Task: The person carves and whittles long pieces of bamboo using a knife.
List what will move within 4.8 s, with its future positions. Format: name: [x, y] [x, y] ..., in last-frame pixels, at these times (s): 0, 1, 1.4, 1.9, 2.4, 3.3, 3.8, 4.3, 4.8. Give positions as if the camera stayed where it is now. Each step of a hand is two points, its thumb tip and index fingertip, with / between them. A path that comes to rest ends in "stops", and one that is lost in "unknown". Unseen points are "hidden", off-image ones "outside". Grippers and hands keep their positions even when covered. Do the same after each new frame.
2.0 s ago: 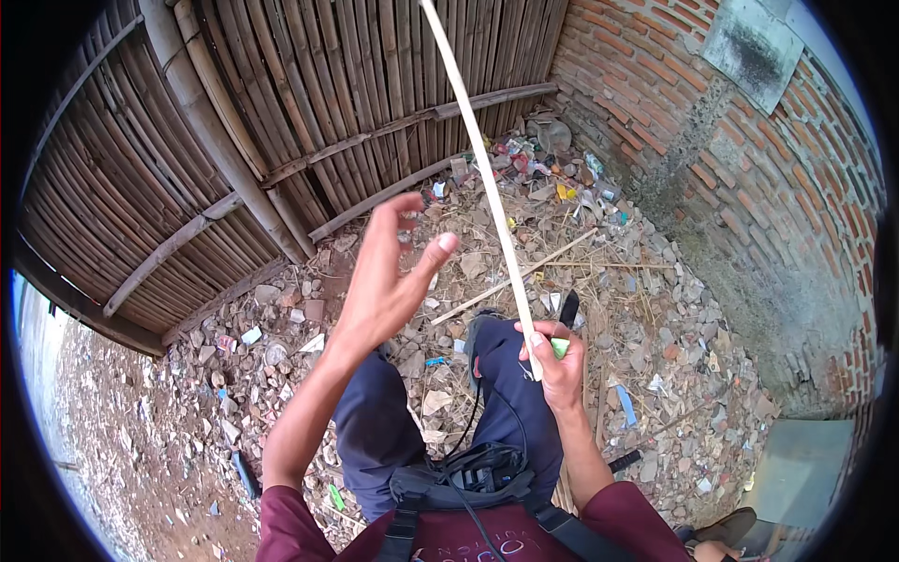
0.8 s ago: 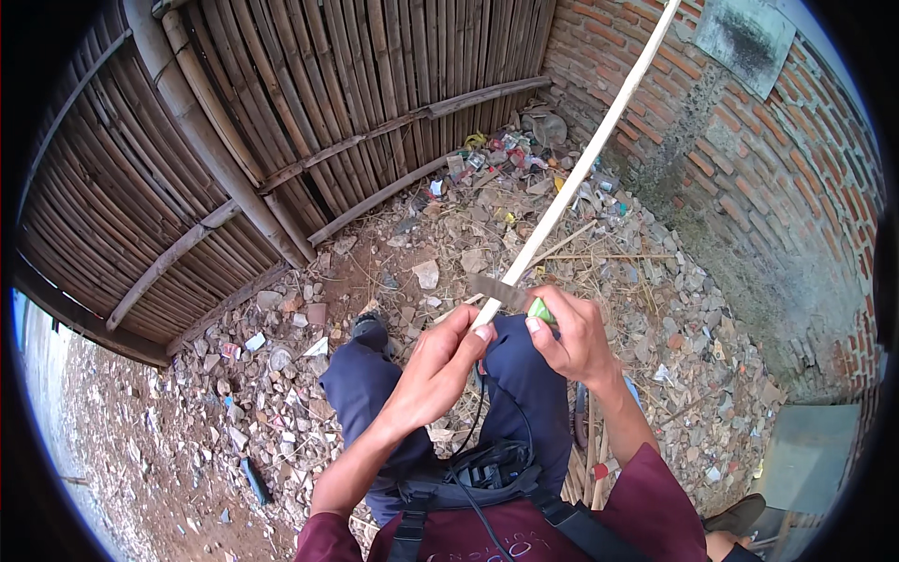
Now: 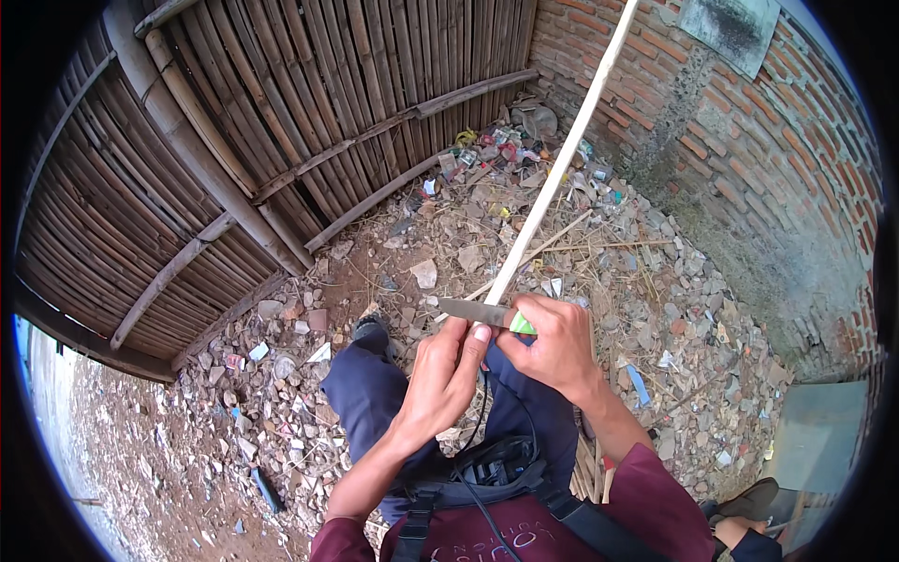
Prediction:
long pale bamboo strip: [567, 152] [552, 156] [556, 155] [548, 151] [582, 181] [567, 163] [550, 163] stops
knife with green handle: [496, 316] [494, 300] [500, 296] [500, 280] [598, 174] [512, 278] [508, 297] [508, 294] [538, 209]
left hand: [484, 329]/[484, 329] [496, 322]/[494, 297] [501, 327]/[490, 307] [492, 326]/[487, 311] [486, 364]/[482, 353] [484, 349]/[481, 329] [496, 339]/[499, 333] [499, 343]/[498, 336] [496, 363]/[493, 362]
right hand: [499, 333]/[516, 317] [502, 274]/[505, 286] [511, 264]/[509, 274] [515, 247]/[511, 260] [597, 175]/[587, 193] [524, 255]/[521, 262] [519, 266]/[516, 280] [517, 260]/[511, 268] [545, 198]/[538, 224]

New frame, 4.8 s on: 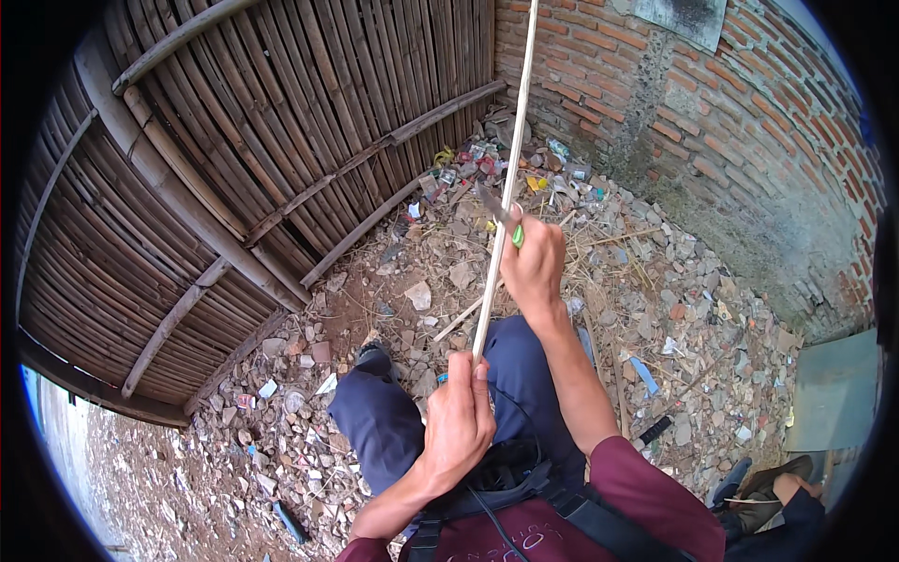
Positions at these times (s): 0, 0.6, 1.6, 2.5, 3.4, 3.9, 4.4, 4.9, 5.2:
long pale bamboo strip: [511, 177] [469, 181] [497, 178] [501, 158] [513, 162] [504, 167] [515, 173] [504, 171] [479, 188]
knife with green handle: [506, 219] [524, 250] [472, 309] [493, 249] [481, 287] [483, 276] [531, 192] [535, 202] [493, 240]
left hand: [481, 371]/[479, 370] [459, 350]/[466, 350] [467, 342]/[461, 338] [462, 355]/[458, 355] [462, 345]/[467, 342] [461, 358]/[456, 355] [444, 382]/[439, 382] [430, 378]/[430, 379] [427, 345]/[402, 324]
right hand: [510, 208]/[508, 233] [515, 235]/[512, 233] [480, 280]/[481, 294] [488, 233]/[484, 238] [485, 265]/[489, 282] [480, 250]/[479, 263] [518, 184]/[519, 217] [493, 205]/[471, 220] [457, 238]/[437, 256]

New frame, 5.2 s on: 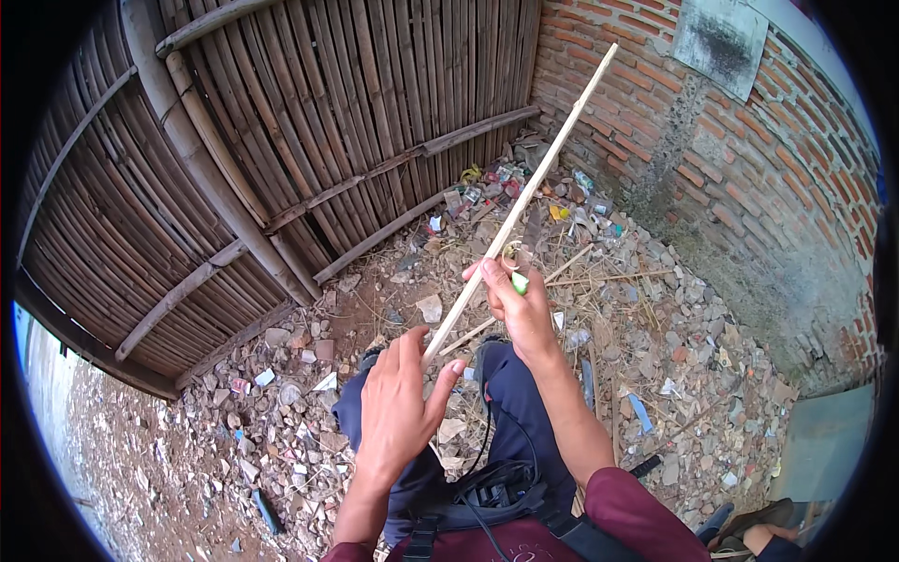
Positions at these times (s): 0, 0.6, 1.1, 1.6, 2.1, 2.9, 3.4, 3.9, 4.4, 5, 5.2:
long pale bamboo strip: [515, 214] [528, 211] [508, 240] [509, 238] [508, 234] [520, 234] [508, 230] [490, 270] [479, 282] [465, 281] [475, 277]
knife with green handle: [523, 266] [538, 270] [539, 265] [491, 293] [489, 301] [495, 297] [498, 267] [585, 192] [523, 255] [497, 304] [471, 321]
left hand: [448, 359]/[424, 335] [456, 362]/[457, 357] [448, 342]/[441, 325] [464, 342]/[458, 353] [461, 339]/[464, 350] [468, 360]/[458, 372] [458, 367]/[445, 377] [427, 400]/[421, 412] [422, 380]/[426, 395] [437, 356]/[441, 365] [448, 356]/[444, 361]
right hand: [489, 259]/[467, 274] [518, 269]/[503, 259] [492, 277]/[486, 275] [499, 290]/[495, 283] [492, 294]/[492, 294] [501, 285]/[499, 283] [503, 258]/[499, 264] [581, 189]/[569, 210] [491, 261]/[469, 269] [482, 306]/[465, 300] [472, 316]/[467, 312]

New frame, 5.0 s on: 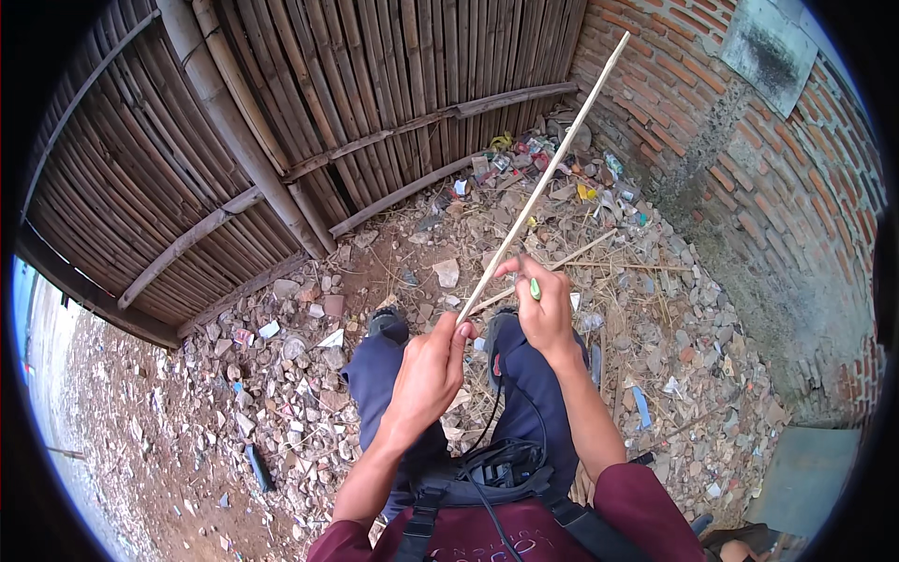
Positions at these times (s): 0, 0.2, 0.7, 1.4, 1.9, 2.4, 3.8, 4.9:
long pale bamboo strip: [504, 249] [515, 246] [531, 235] [533, 219] [519, 222] [510, 217] [537, 229] [527, 251]
knife with green handle: [532, 278] [502, 292] [501, 296] [507, 280] [503, 271] [496, 270] [517, 273] [613, 230]
left hand: [465, 326]/[467, 335] [477, 327]/[472, 332] [487, 334]/[475, 340] [484, 330]/[474, 337] [477, 324]/[472, 334] [474, 322]/[465, 327] [484, 341]/[470, 357] [468, 362]/[459, 383]
right hand: [517, 278]/[500, 269] [504, 287]/[500, 282] [507, 282]/[515, 288] [516, 264]/[521, 270] [513, 252]/[518, 261] [507, 246]/[508, 257] [523, 264]/[517, 266] [580, 246]/[564, 238]

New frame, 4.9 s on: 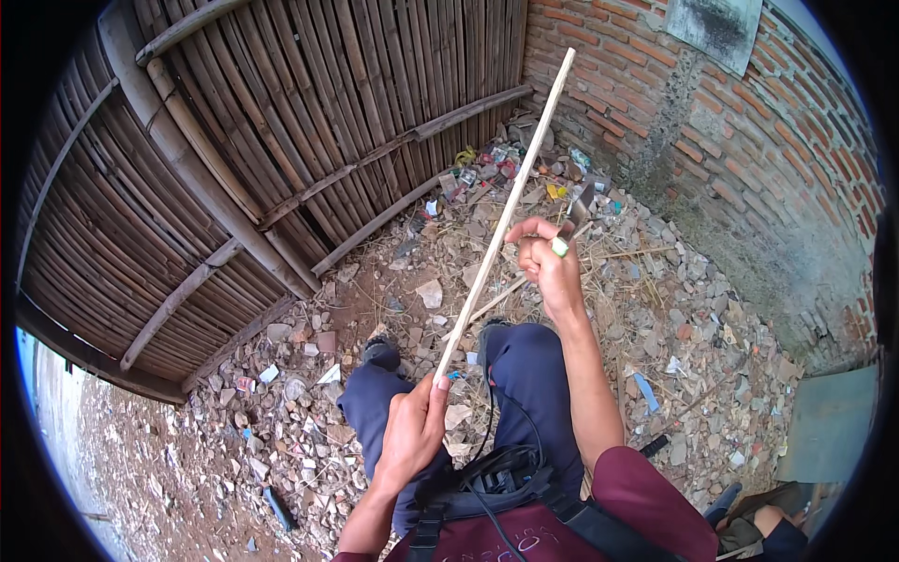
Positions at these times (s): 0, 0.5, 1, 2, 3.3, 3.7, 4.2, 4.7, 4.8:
long pale bamboo strip: [486, 264] [473, 283] [469, 274] [479, 270] [466, 237] [469, 244] [476, 259] [480, 258] [481, 253]
knife with green handle: [569, 228] [521, 252] [471, 311] [466, 326] [472, 261] [475, 264] [478, 281] [479, 265] [480, 260]
left hand: [445, 379]/[441, 400] [434, 350]/[426, 337] [447, 336]/[451, 355] [455, 347]/[451, 345] [439, 353]/[429, 362] [438, 347]/[431, 358] [448, 344]/[441, 355] [456, 350]/[445, 361] [451, 352]/[443, 363]
right hand: [539, 249]/[520, 245] [485, 265]/[469, 271] [478, 308]/[470, 301] [465, 317]/[473, 320] [470, 245]/[475, 256] [477, 255]/[472, 259] [475, 275]/[472, 281] [486, 254]/[483, 255] [487, 243]/[484, 249]

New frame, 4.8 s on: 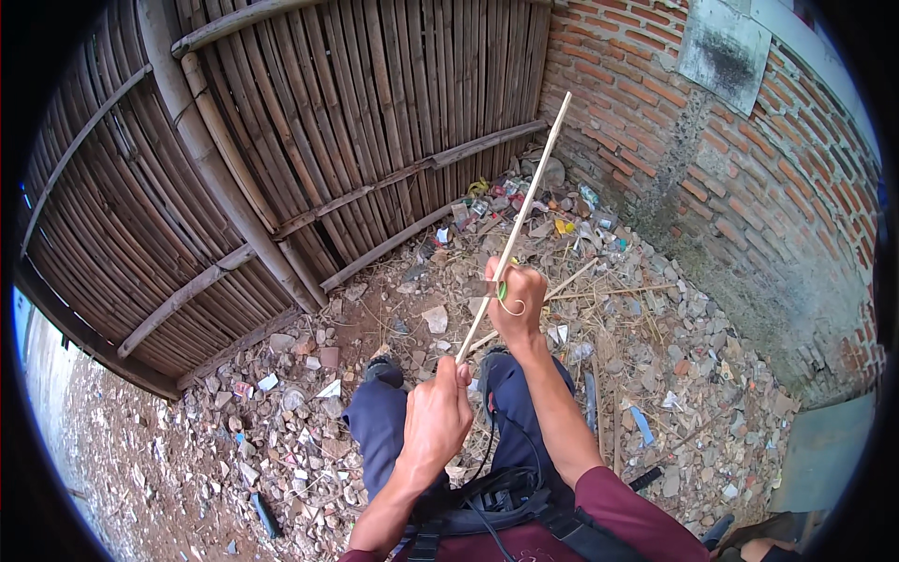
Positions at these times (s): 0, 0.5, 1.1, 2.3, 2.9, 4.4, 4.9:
long pale bamboo strip: [494, 281] [466, 298] [473, 324] [470, 325] [487, 346] [484, 333] [484, 337]
knife with green handle: [492, 288] [583, 252] [538, 275] [479, 327] [556, 254] [487, 346] [482, 352]
left hand: [461, 371]/[452, 381] [421, 390]/[424, 406] [433, 390]/[433, 391] [457, 372]/[447, 388] [448, 411]/[444, 424] [467, 373]/[464, 375] [473, 372]/[467, 379]
right hand: [499, 272]/[495, 277] [559, 268]/[551, 269] [495, 291]/[484, 291] [483, 316]/[485, 319] [556, 259]/[555, 252] [497, 340]/[493, 335] [485, 341]/[487, 340]

